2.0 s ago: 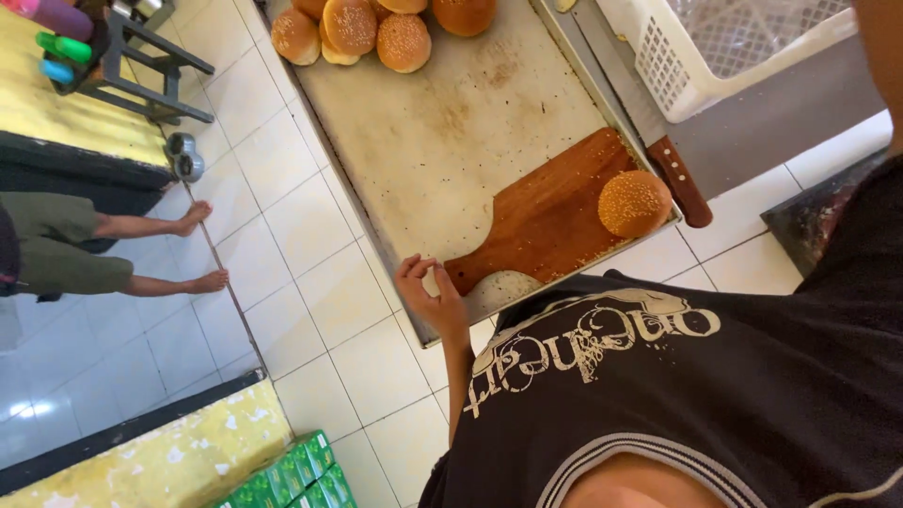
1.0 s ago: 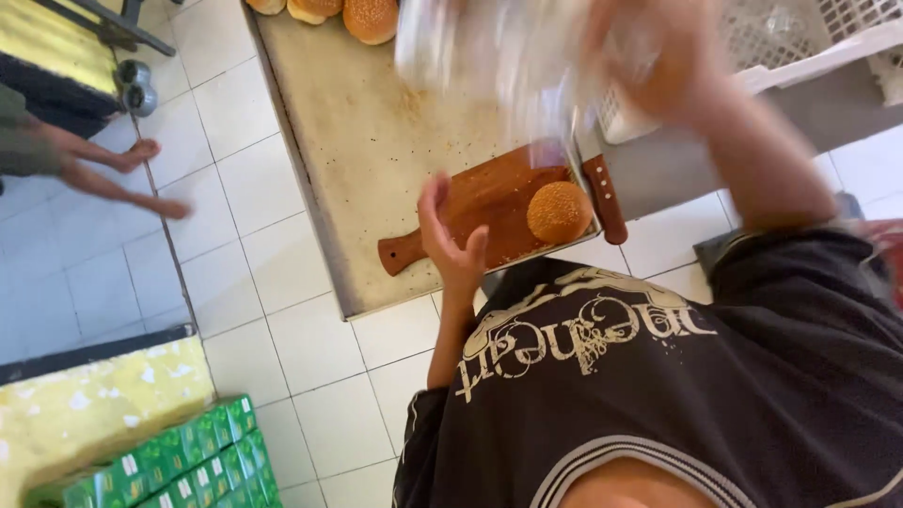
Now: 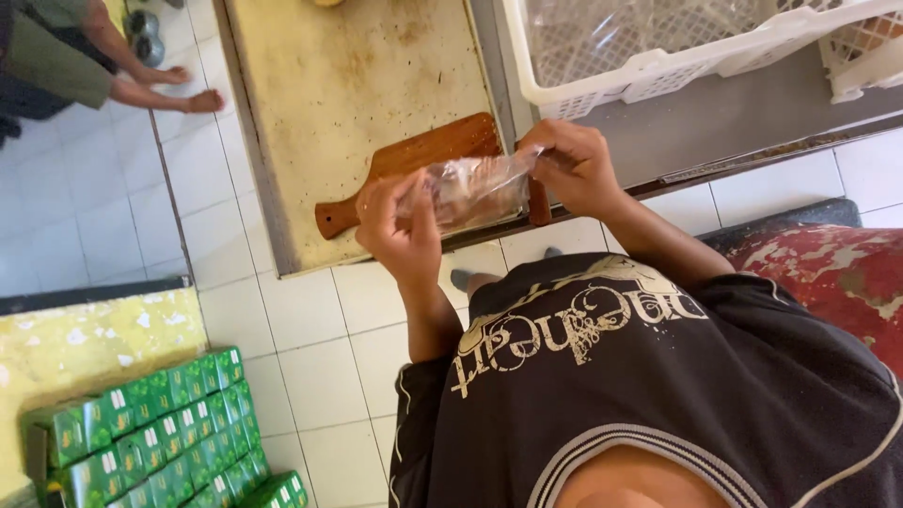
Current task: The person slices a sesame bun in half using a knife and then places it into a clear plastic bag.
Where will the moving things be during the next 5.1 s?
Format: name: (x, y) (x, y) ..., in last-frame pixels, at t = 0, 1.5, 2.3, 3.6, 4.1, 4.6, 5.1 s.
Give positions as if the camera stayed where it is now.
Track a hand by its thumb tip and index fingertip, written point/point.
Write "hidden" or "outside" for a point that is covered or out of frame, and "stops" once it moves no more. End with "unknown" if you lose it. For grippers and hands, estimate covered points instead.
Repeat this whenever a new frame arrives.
round sesame bun: (487, 190) (487, 190) hidden (546, 164) (480, 237) (455, 175) (456, 175)
clear plastic bag: (473, 190) (433, 224) (466, 184) (415, 151) (387, 164) (397, 167) (425, 167)
left hand: (424, 186)/(417, 173) (390, 204)/(389, 198) (433, 157)/(411, 132) (436, 205)/(443, 185) (420, 207)/(428, 190) (433, 207)/(440, 184) (481, 223)/(498, 207)
right hand: (527, 162)/(523, 158) (485, 215)/(482, 210) (482, 168)/(473, 156) (559, 194)/(526, 146) (489, 253)/(439, 212) (475, 168)/(455, 159) (478, 213)/(476, 164)

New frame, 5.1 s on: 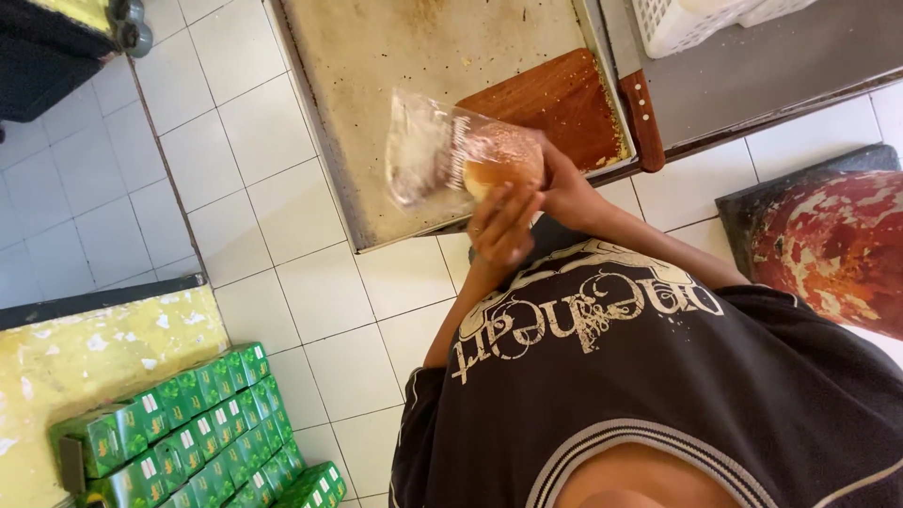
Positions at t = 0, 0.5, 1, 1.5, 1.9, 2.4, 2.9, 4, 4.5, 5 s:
round sesame bun: (501, 164) (493, 146) (548, 188) (534, 177) (545, 222) (547, 235) (550, 236) (564, 214) (606, 169) (701, 155)
clear plastic bag: (454, 150) (488, 149) (535, 168) (525, 149) (542, 198) (544, 214) (545, 211) (555, 190) (603, 161) (693, 152)
left hand: (518, 205)/(536, 188) (523, 199)/(538, 175) (532, 219)/(481, 143) (509, 172)/(508, 132) (508, 174)/(535, 164) (511, 189)/(541, 191) (503, 194)/(532, 194) (502, 191)/(522, 182) (522, 164)/(541, 145) (589, 143)/(598, 150)
right hand: (513, 194)/(507, 141) (513, 164)/(519, 118) (537, 149)/(577, 152) (587, 127)/(576, 95) (596, 202)/(577, 181) (594, 213)/(579, 195) (590, 213)/(574, 183) (607, 175)/(589, 146) (674, 106)/(645, 105) (828, 92)/(785, 107)

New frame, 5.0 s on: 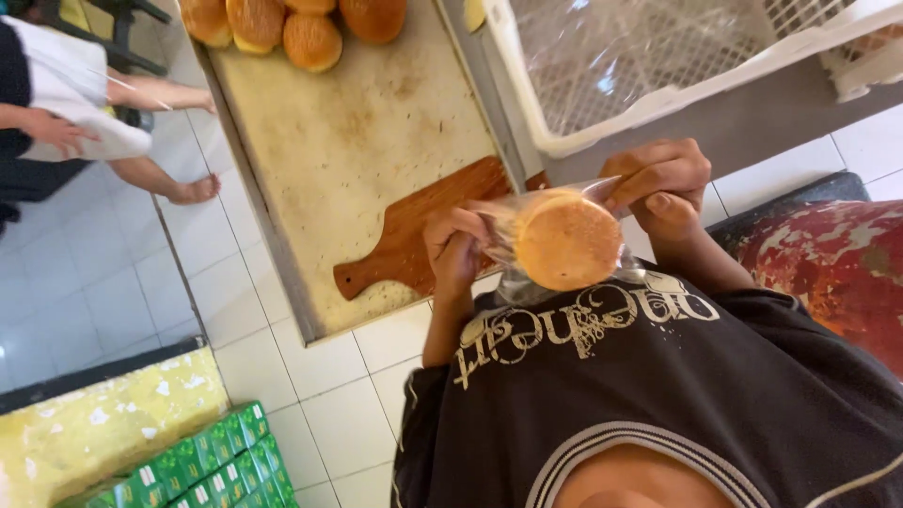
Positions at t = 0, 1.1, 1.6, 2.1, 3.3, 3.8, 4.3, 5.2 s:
round sesame bun: (312, 41) (312, 41) (312, 41) (312, 41) (322, 89) (438, 183) (451, 189) (422, 187)
long knife with wooden handle: (525, 152) (525, 152) (525, 152) (525, 152) (510, 89) (525, 140) (508, 177) (464, 200)
left hand: (475, 231)/(481, 238) (563, 189)/(569, 169) (480, 211)/(478, 192) (351, 110)/(347, 106) (347, 102)/(299, 82) (462, 198)/(418, 166) (484, 213)/(425, 167) (444, 204)/(407, 164)
right hand: (638, 192)/(615, 202) outside unknown

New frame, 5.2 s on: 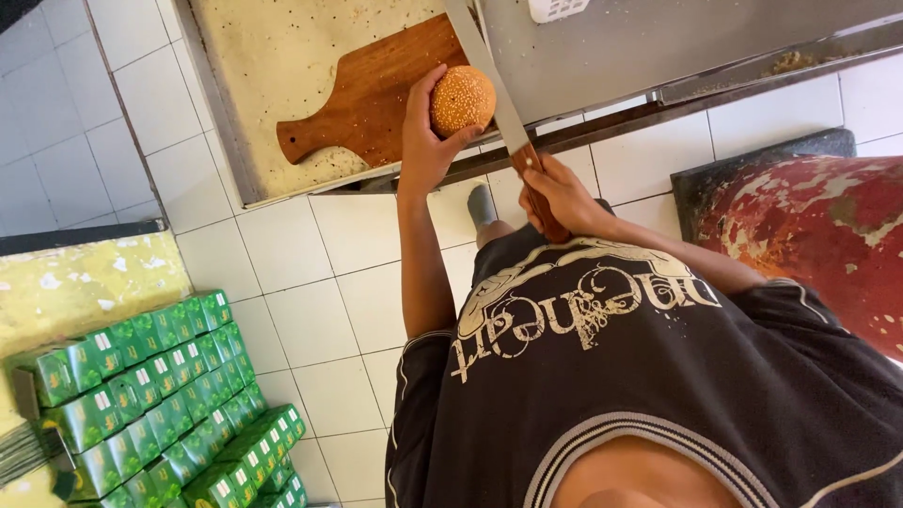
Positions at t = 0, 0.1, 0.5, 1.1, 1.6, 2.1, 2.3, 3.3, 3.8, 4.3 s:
round sesame bun: (463, 102) (464, 101) (465, 101) (466, 106) (472, 111) (474, 114) (485, 101) stops
long knife with wooden handle: (509, 127) (513, 134) (502, 142) (489, 147) (485, 161) (469, 170) (451, 185) (568, 15) (526, 9) (526, 9)
left hand: (485, 129)/(445, 68) (486, 128)/(446, 68) (487, 128)/(445, 70) (490, 132)/(437, 71) (495, 138)/(445, 80) (501, 141)/(437, 83) (497, 161)/(400, 105) (366, 141)/(351, 133) (366, 135)/(351, 121) (381, 123)/(357, 112)
right hand: (530, 168)/(526, 176) (531, 175)/(525, 181) (522, 181)/(516, 187) (508, 189)/(499, 197) (504, 192)/(496, 201) (500, 206)/(492, 212) (487, 211)/(473, 200) (574, 106)/(590, 63) unknown

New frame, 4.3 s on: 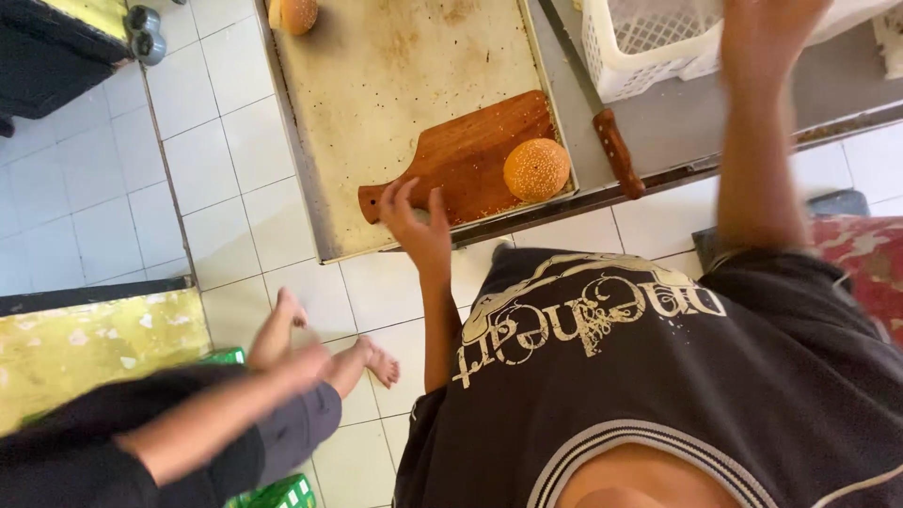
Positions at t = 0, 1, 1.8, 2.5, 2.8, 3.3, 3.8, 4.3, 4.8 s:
round sesame bun: (536, 171) (536, 171) (536, 171) (530, 180) (533, 217) (495, 202) (491, 203) (484, 165) (482, 179)
clear plastic bag: hidden (488, 143) (449, 216) (409, 199) (436, 183) (439, 170) (444, 163) (493, 172) (483, 180)
left hand: (436, 190)/(415, 181) (371, 233)/(386, 236) (388, 209)/(389, 200) (401, 234)/(401, 207) (427, 222)/(418, 190) (466, 222)/(452, 188) (469, 225)/(451, 199) (526, 232)/(535, 204) (521, 219)/(437, 204)
right hand: (710, 2)/outside (576, 135)/(577, 139) (509, 187)/(503, 184) (525, 195)/(523, 150) (535, 214)/(489, 169) (516, 185)/(487, 160) (504, 235)/(495, 166) (506, 188)/(514, 150) (523, 168)/(518, 155)

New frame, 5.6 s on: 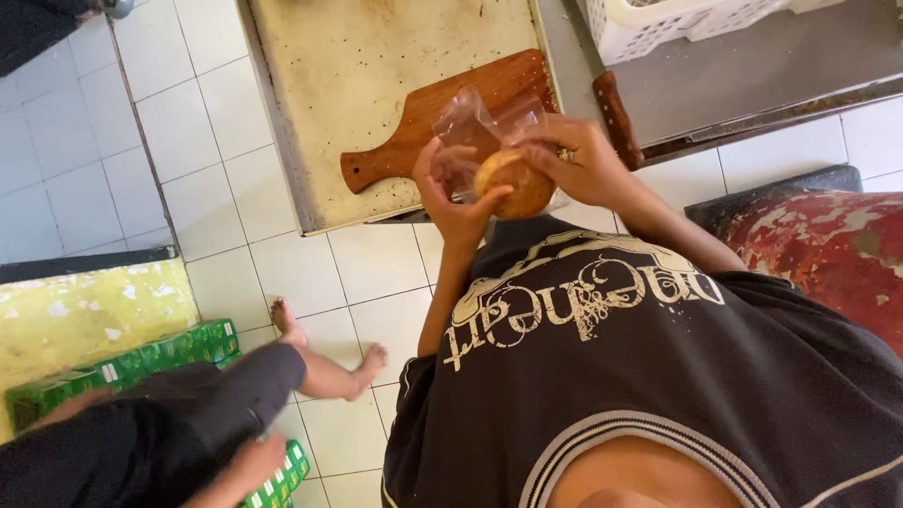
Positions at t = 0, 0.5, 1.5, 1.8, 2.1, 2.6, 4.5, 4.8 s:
round sesame bun: (514, 183) (535, 201) (506, 220) (474, 213) (449, 204) (504, 174) hidden hidden
clear plastic bag: (494, 148) (513, 171) (500, 204) (470, 206) (443, 200) (500, 171) hidden hidden
left hand: (512, 186)/(436, 138) (527, 206)/(492, 153) (427, 207)/(436, 190) (390, 224)/(408, 226) (361, 209)/(369, 223) (433, 161)/(429, 147) (409, 125)/(406, 117) (343, 161)/(327, 152)
right hand: (524, 159)/(513, 142) (556, 151)/(549, 150) (544, 162)/(518, 159) (528, 160)/(524, 179) (502, 139)/(502, 163) (550, 135)/(518, 145) unknown

